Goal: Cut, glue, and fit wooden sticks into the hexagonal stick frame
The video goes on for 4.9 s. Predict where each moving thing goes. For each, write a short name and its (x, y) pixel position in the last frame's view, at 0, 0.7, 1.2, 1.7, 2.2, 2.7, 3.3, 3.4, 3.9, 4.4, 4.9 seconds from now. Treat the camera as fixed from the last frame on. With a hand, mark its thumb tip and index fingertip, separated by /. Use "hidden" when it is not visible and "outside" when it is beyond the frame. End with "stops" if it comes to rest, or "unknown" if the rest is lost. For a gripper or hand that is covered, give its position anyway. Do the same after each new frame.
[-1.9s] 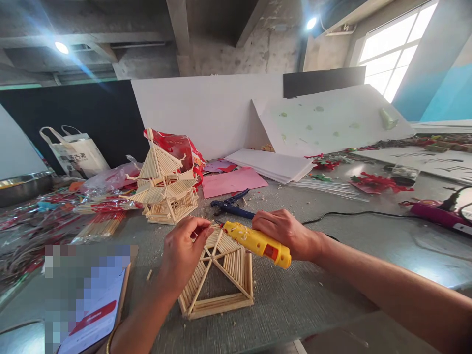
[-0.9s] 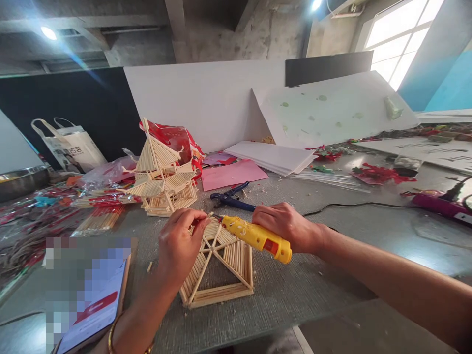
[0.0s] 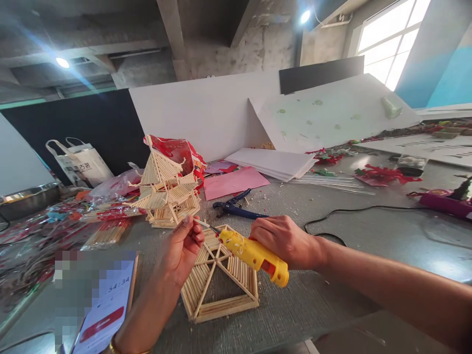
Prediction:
yellow hot glue gun: (255, 255) (253, 256) (254, 255) (260, 199) (268, 203) (267, 205) stops
short wooden stick: (203, 224) (203, 224) (203, 225) (210, 236) (237, 284) (235, 288) (236, 292) (237, 293) (236, 294) (237, 294) (234, 298)
hexagonal stick frame: (220, 275) (220, 275) (220, 275) (220, 275) (220, 275) (220, 275) (219, 267) stops
left hand: (192, 219)/(193, 218) (194, 217)/(194, 219) (194, 217)/(194, 220) (213, 232)/(209, 235) (234, 283)/(234, 288) (231, 290)/(236, 296) (228, 292)/(234, 302) (226, 292)/(234, 302) (225, 292)/(233, 307) (227, 291)/(232, 307) (225, 292)/(224, 307)
right hand: (256, 241)/(257, 246) (255, 243)/(257, 248) (255, 243)/(258, 247) (266, 204)/(268, 202) (263, 210)/(272, 205) (265, 211)/(271, 207) (263, 214)/(271, 209) (263, 214)/(271, 209) (264, 214)/(271, 209) stops

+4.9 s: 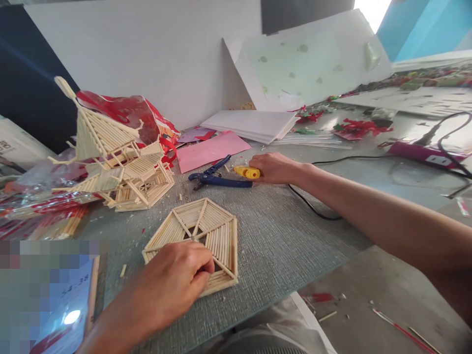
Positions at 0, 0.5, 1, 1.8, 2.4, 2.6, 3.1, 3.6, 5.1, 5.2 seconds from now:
left hand: (206, 270)/(207, 284) (206, 271)/(208, 282) (204, 268)/(210, 279) stops
right hand: (250, 179)/(255, 174) (251, 193)/(240, 184) (237, 282)/(235, 263) (235, 282)/(233, 262) (235, 278)/(234, 262) (234, 277)/(235, 262) (238, 277)/(239, 266) stops

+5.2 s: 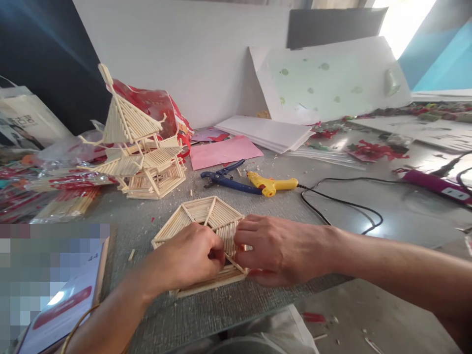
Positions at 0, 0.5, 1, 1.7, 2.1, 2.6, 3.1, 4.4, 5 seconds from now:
left hand: (215, 262)/(218, 273) (216, 261)/(219, 272) (218, 259)/(218, 271) (222, 260)/(218, 272) (226, 258)/(219, 273) (222, 259)/(221, 269) (218, 261)/(219, 269) (217, 262)/(222, 277) (222, 264)/(224, 277)
right hand: (250, 276)/(250, 268) (250, 281)/(248, 269) (252, 275)/(247, 266) (252, 274)/(247, 267) (252, 275)/(249, 268) (251, 277)/(248, 270) (252, 275)/(250, 267) (252, 273)/(250, 269) (259, 264)/(249, 257)

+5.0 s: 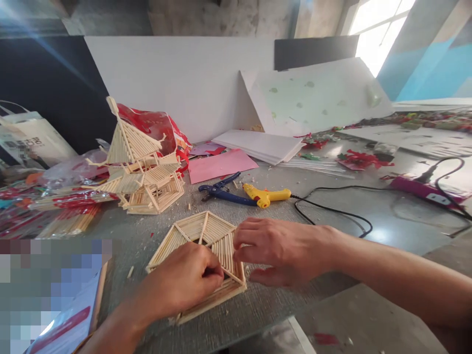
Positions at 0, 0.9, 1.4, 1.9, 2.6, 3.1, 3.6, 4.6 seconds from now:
short wooden stick: (225, 282) (209, 290) stops
left hand: (218, 277)/(220, 291) (186, 221)/(185, 226) (181, 217)/(182, 223) (170, 213)/(173, 219) (170, 214)/(172, 214) (157, 203)/(159, 197) (143, 199)/(145, 192) (182, 208)/(185, 208)
right hand: (252, 276)/(243, 269) (243, 234)/(236, 235) (244, 286)/(250, 289) (258, 191)/(267, 200) (297, 148)/(292, 153) (242, 201)/(230, 200) (298, 66)/(305, 96) (213, 202)/(217, 203)

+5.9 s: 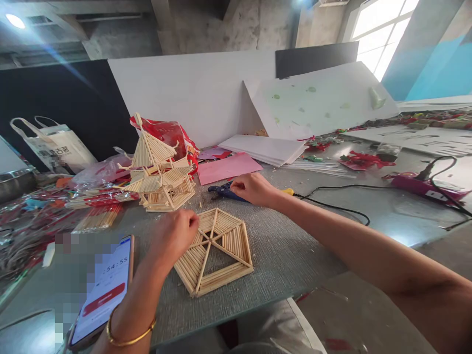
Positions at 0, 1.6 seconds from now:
left hand: (198, 222)/(200, 228) (226, 227)/(228, 221)
right hand: (235, 189)/(235, 194) (185, 201)/(186, 204)

